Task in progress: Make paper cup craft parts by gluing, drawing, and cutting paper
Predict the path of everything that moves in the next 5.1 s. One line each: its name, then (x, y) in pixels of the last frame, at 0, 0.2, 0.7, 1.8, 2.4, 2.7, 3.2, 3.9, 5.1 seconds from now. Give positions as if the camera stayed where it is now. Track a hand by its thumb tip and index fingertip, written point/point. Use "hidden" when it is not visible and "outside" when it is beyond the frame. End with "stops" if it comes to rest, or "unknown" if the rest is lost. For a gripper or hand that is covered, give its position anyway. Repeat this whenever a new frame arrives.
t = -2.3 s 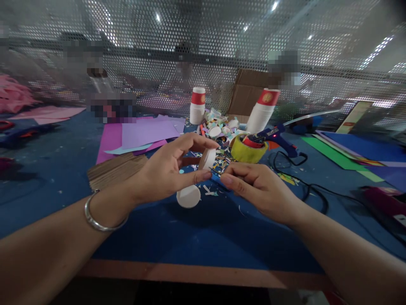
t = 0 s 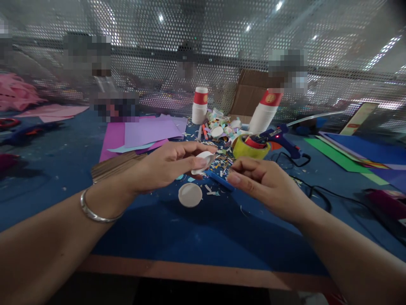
white paper cup base: (203, 162) (207, 175) (206, 187) (209, 170) (212, 173) (212, 175) (213, 178) (211, 179) (207, 175)
small metal thread snips: (236, 170) (237, 172) (233, 181) (231, 165) (232, 173) (234, 176) (236, 176) (236, 177) (234, 161)
left hand: (213, 163)/(219, 158) (218, 175)/(214, 186) (215, 193)/(211, 194) (222, 172)/(218, 174) (222, 179)/(219, 181) (224, 182)/(218, 187) (223, 182)/(217, 186) (223, 186)/(214, 190) (222, 184)/(214, 184)
right hand: (222, 178)/(237, 186) (217, 183)/(228, 179) (213, 187)/(221, 190) (230, 164)/(231, 180) (222, 177)/(233, 185) (222, 180)/(234, 187) (223, 183)/(238, 189) (223, 184)/(241, 191) (230, 165)/(246, 179)

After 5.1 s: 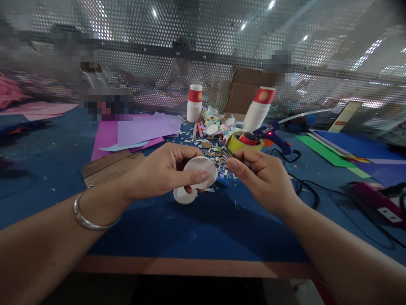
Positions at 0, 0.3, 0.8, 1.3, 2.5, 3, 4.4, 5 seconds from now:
white paper cup base: (201, 172) (206, 167) (209, 170) (215, 165) (202, 153) (203, 157) (204, 155) (201, 153)
small metal thread snips: (227, 158) (227, 156) (228, 159) (234, 155) (227, 165) (226, 166) stops
left hand: (216, 180)/(208, 180) (213, 178)/(210, 166) (211, 173)/(222, 150) (214, 151)/(224, 159) (203, 169)/(210, 141) (202, 171)/(217, 146) (205, 172)/(210, 143) (202, 167)/(213, 144)
right hand: (223, 161)/(238, 175) (226, 154)/(229, 171) (215, 171)/(221, 171) (221, 163)/(226, 168) (217, 168)/(219, 173) (215, 170)/(224, 182) (214, 173)/(222, 184) (215, 173)/(225, 187)

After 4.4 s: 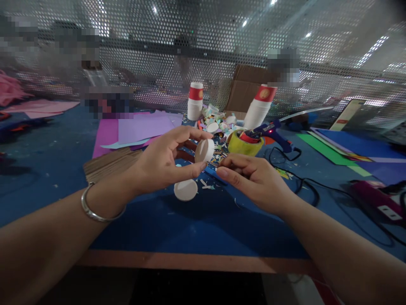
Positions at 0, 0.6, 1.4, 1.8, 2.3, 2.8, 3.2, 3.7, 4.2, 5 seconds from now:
white paper cup base: (204, 152) (202, 150) (206, 181) (206, 179) (205, 184) (204, 182) (202, 170) (201, 167) (202, 167) (206, 172)
small metal thread snips: (223, 166) (225, 166) (232, 170) (232, 167) (230, 162) (228, 160) (225, 156) (224, 164) (225, 165) (228, 166)
left hand: (205, 169)/(211, 140) (203, 164)/(213, 141) (214, 173)/(212, 186) (217, 180)/(213, 184) (217, 183)/(211, 187) (217, 180)/(212, 182) (213, 162)/(208, 170) (213, 161)/(202, 166) (216, 161)/(205, 165) (226, 167)/(210, 171)
right hand: (214, 170)/(222, 181) (215, 169)/(225, 183) (214, 174)/(220, 172) (216, 171)/(220, 174) (210, 177)/(219, 177) (211, 175)/(219, 175) (217, 162)/(219, 171) (213, 168)/(219, 172) (214, 169)/(220, 172) (217, 171)/(231, 181)

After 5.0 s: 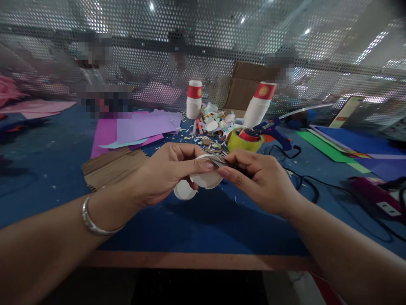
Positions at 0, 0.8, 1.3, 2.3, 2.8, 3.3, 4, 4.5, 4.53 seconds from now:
white paper cup base: (206, 171) (203, 171) (204, 173) (209, 177) (210, 177) (211, 178) (207, 175) stops
left hand: (227, 167)/(210, 170) (214, 162)/(204, 168) (215, 164)/(204, 170) (223, 171)/(212, 175) stops

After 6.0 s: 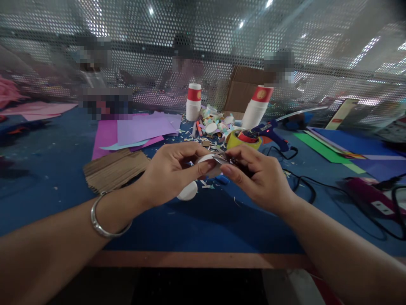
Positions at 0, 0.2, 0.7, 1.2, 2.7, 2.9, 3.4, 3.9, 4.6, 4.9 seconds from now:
white paper cup base: (209, 166) (211, 167) (212, 172) (211, 171) (208, 163) (210, 165) (209, 165) (208, 164) (214, 173) (214, 173)
left hand: (218, 164)/(215, 168) (218, 166)/(217, 169) (222, 170)/(217, 175) (219, 167)/(217, 173) (219, 165)/(211, 166) (219, 168)/(209, 171) (218, 167)/(211, 169) (217, 165)/(212, 167) (225, 173)/(211, 178) (223, 171)/(210, 176)
right hand: (219, 169)/(222, 164) (219, 171)/(224, 167) (221, 171)/(226, 170) (223, 166)/(228, 172) (217, 170)/(225, 171) (219, 171)/(225, 171) (219, 173)/(226, 172) (220, 172)/(227, 170) stops

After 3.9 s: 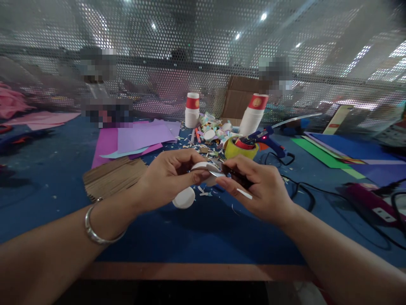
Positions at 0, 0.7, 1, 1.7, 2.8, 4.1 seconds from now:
white paper cup base: (205, 173) (210, 181) (210, 181) (209, 180) (207, 182) (206, 180)
small metal thread snips: (230, 173) (232, 174) (231, 174) (229, 172) (224, 173) (222, 170)
left hand: (214, 174)/(209, 175) (221, 182)/(208, 186) (220, 180)/(207, 185) (218, 178)/(210, 182) (222, 177)/(209, 184) (220, 179)/(209, 180)
right hand: (217, 180)/(224, 178) (215, 181)/(224, 179) (217, 179)/(223, 177) (216, 178)/(226, 180) (212, 176)/(223, 181) (211, 171)/(222, 183)

